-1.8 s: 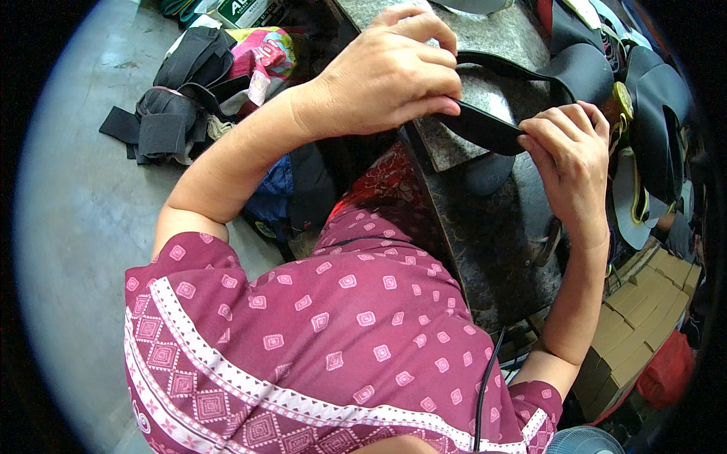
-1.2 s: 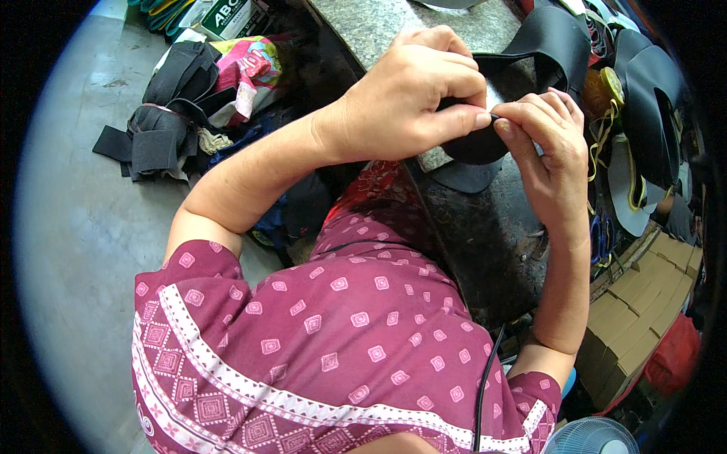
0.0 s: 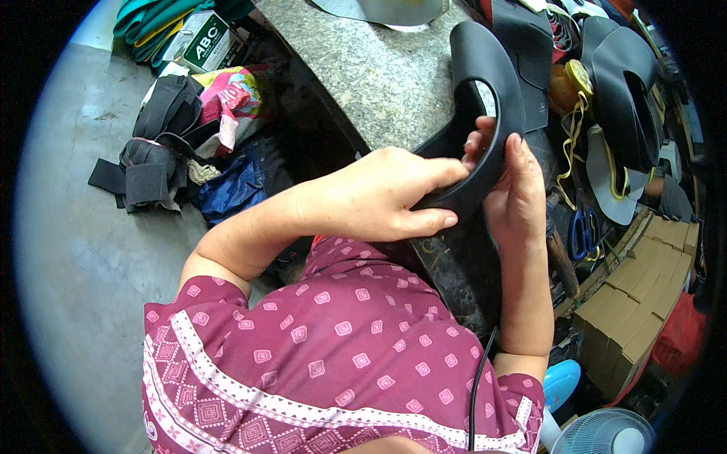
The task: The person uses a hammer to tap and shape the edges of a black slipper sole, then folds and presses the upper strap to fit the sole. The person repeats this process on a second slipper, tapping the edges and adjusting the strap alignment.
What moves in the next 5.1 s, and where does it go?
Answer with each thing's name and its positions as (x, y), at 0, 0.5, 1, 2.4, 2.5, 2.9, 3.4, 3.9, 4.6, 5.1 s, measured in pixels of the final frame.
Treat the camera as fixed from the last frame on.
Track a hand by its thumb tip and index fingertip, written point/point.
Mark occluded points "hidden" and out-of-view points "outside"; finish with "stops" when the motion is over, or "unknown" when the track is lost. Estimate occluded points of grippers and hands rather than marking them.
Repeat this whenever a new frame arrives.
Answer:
black leather shoe upper: (491, 125) (493, 165) (485, 162) (441, 80) (441, 79) (477, 76) (464, 95) (464, 103) (462, 105) (464, 120)
cobbler's hammer: (560, 259) (560, 259) (560, 259) (560, 259) (560, 259) (560, 259) (554, 235) (588, 127) (557, 99) (507, 124)
left hand: (438, 226)/(454, 196) (459, 91)/(471, 83) (460, 125)/(471, 113) (421, 88)/(430, 35) (413, 96)/(438, 48) (473, 144)/(485, 101) (473, 159)/(477, 131) (462, 168)/(472, 147) (466, 173)/(463, 162) (460, 109)/(448, 87)
right hand: (516, 131)/(482, 118) (543, 141)/(513, 133) (539, 142)/(533, 136) (491, 57)/(482, 43) (485, 69)/(480, 58) (506, 138)/(496, 121) (553, 257)/(570, 237) (580, 159)/(587, 137) (556, 136)/(564, 113) (516, 150)/(525, 132)

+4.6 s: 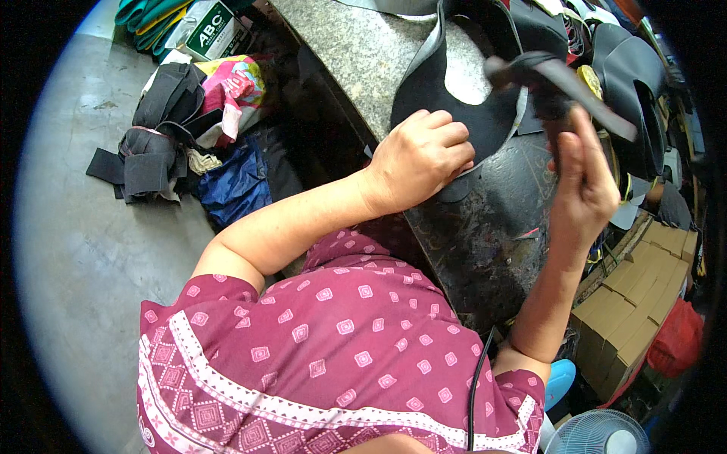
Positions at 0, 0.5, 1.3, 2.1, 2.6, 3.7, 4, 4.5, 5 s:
black leather shoe upper: (463, 102) (465, 116) (451, 126) (441, 121) (446, 113) (451, 115) (450, 114) (451, 115) (444, 120)
cobbler's hammer: (553, 100) (505, 121) (505, 131) (483, 145) (491, 132) (500, 135) (499, 134) (498, 134) (524, 125)
left hand: (465, 168)/(463, 157) (461, 106)/(451, 84) (417, 102)/(419, 97) (386, 104)/(406, 100) (421, 154)/(428, 141) (438, 118)/(426, 108) (424, 137)/(438, 118) (425, 117)/(427, 109) (413, 156)/(426, 141)
right hand: (554, 135)/(562, 114) (515, 147)/(524, 130) (524, 157)/(531, 140) (500, 171)/(510, 156) (502, 151)/(512, 128) (514, 163)/(523, 145) (514, 163)/(523, 146) (513, 164)/(522, 146) (539, 156)/(550, 137)

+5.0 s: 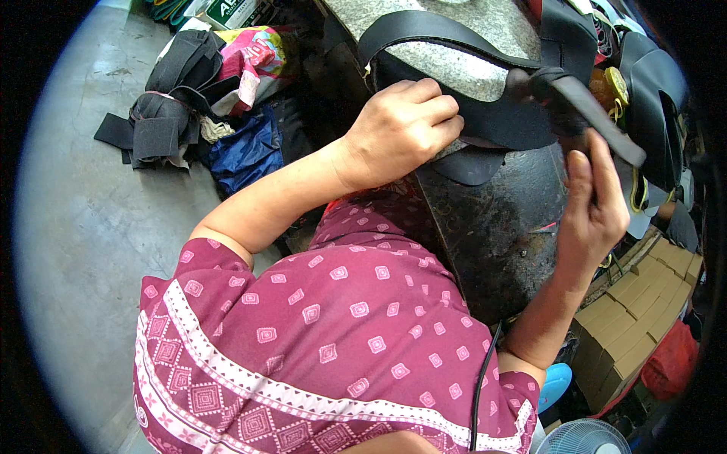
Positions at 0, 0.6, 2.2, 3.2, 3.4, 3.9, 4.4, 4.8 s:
black leather shoe upper: (475, 102) (497, 72) (468, 78) (548, 58) (544, 43) (551, 51) (524, 50) (533, 32)
cobbler's hammer: (568, 113) (507, 126) (473, 117) (522, 109) (561, 103) (511, 108) (499, 95) (543, 84)
left hand: (440, 136)/(455, 122) (456, 106)/(454, 76) (537, 82)/(528, 46) (503, 65)/outside (515, 61)/outside (509, 56)/outside (458, 65)/(446, 36) (509, 45)/outside
right hand: (568, 150)/(580, 134) (514, 156)/(529, 135) (486, 148)/(499, 119) (530, 134)/(544, 115) (544, 138)/(560, 121) (520, 135)/(534, 113) (514, 128)/(526, 101) (550, 113)/(563, 91)

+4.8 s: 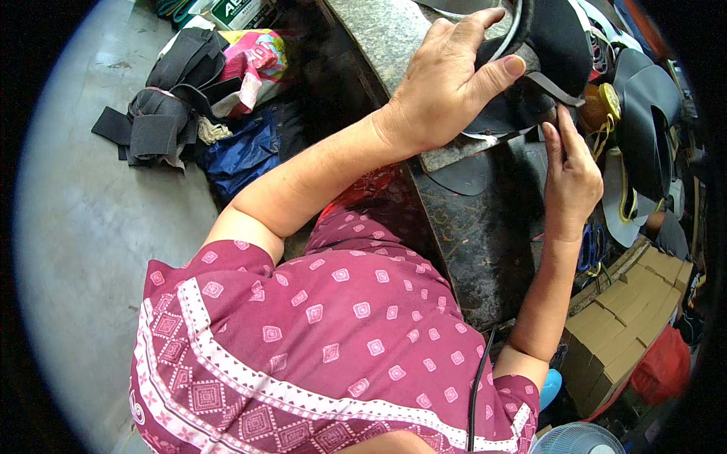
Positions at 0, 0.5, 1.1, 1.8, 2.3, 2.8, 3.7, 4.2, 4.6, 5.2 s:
black leather shoe upper: (534, 51) (530, 50) (398, 86) (429, 90) (440, 89) (440, 87) (439, 85) (435, 88) (436, 89) (465, 90)
cobbler's hammer: (538, 100) (527, 98) (506, 115) (531, 130) (531, 140) (530, 139) (498, 140) (504, 130) (489, 129) (567, 199)
left hand: (511, 64)/(484, 2) (470, 68)/(452, 26) (424, 131)/(398, 100) (416, 127)/(401, 99) (399, 109)/(385, 87) (409, 110)/(395, 115) (417, 122)/(391, 124) (409, 108)/(401, 110) (411, 130)/(396, 132) (386, 71)/(383, 54)
right hand: (544, 128)/(558, 107) (537, 122)/(547, 102) (499, 139)/(513, 123) (514, 147)/(526, 123) (525, 152)/(539, 132) (528, 158)/(543, 142) (506, 169)/(520, 147) (511, 161)/(527, 142) (490, 163)/(504, 134) (569, 230)/(574, 209)

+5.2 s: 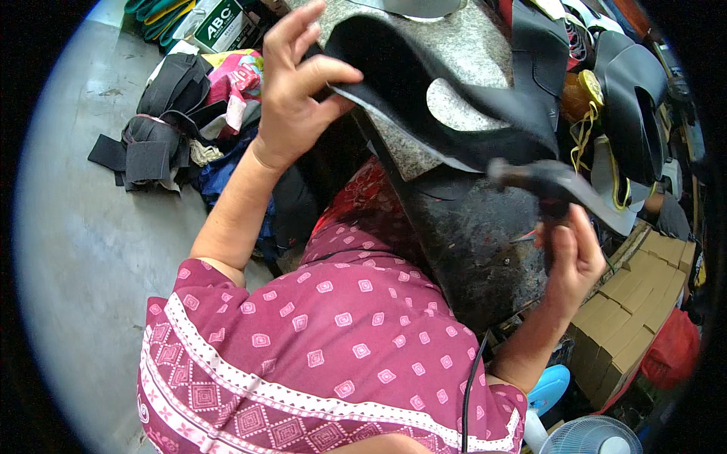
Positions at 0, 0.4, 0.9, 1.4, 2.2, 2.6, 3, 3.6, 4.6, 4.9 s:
black leather shoe upper: (437, 96) (418, 102) (447, 108) (448, 115) (444, 133) (456, 129) (452, 126) (460, 111) (439, 101) (444, 106)
cobbler's hammer: (553, 195) (636, 234) (600, 129) (515, 117) (487, 98) (574, 89) (534, 94) (460, 120) (487, 85) (538, 96)
left hand: (358, 86)/(351, 70) outside (477, 45)/(463, 25) (443, 93)/(443, 59) (455, 132)/(454, 24) (448, 159)/(432, 46) (443, 148)/(438, 40) (434, 156)/(425, 53) (425, 144)/(421, 42) (427, 145)/(423, 43)
right hand: (558, 226)/(562, 204) (630, 259)/(633, 227) (600, 162)/(601, 136) (521, 146)/(530, 126) (500, 125)/(513, 101) (553, 119)/(570, 91) (521, 133)/(537, 110) (473, 147)/(484, 121) (499, 106)/(509, 81) (530, 132)/(542, 109)

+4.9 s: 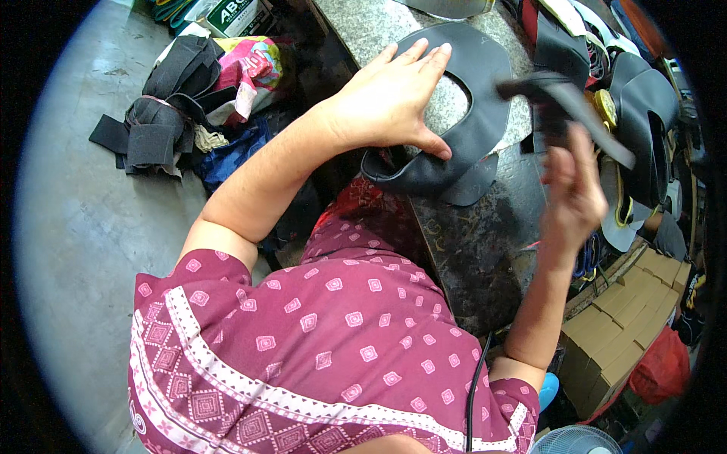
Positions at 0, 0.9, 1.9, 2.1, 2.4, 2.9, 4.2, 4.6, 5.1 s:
black leather shoe upper: (460, 111) (456, 112) (479, 112) (460, 121) (460, 121) (460, 117) (452, 126) (453, 130) (475, 124)
cobbler's hammer: (554, 111) (553, 161) (561, 126) (538, 128) (539, 91) (471, 126) (536, 156) (523, 158) (534, 209)
left hand: (440, 148)/(444, 46) (419, 153)/(438, 56) (472, 161)/(458, 69) (445, 121)/(443, 63) (431, 163)/(439, 68) (426, 162)/(445, 65) (421, 136)/(420, 63) (449, 93)/(435, 40) (472, 85)/(468, 61)
right hand: (543, 145)/(557, 123) (523, 185)/(534, 167) (553, 157)/(566, 138) (545, 154)/(555, 135) (530, 122)/(544, 102) (489, 147)/(500, 124) (543, 180)/(557, 161) (525, 188)/(540, 167) (516, 239)/(543, 211)

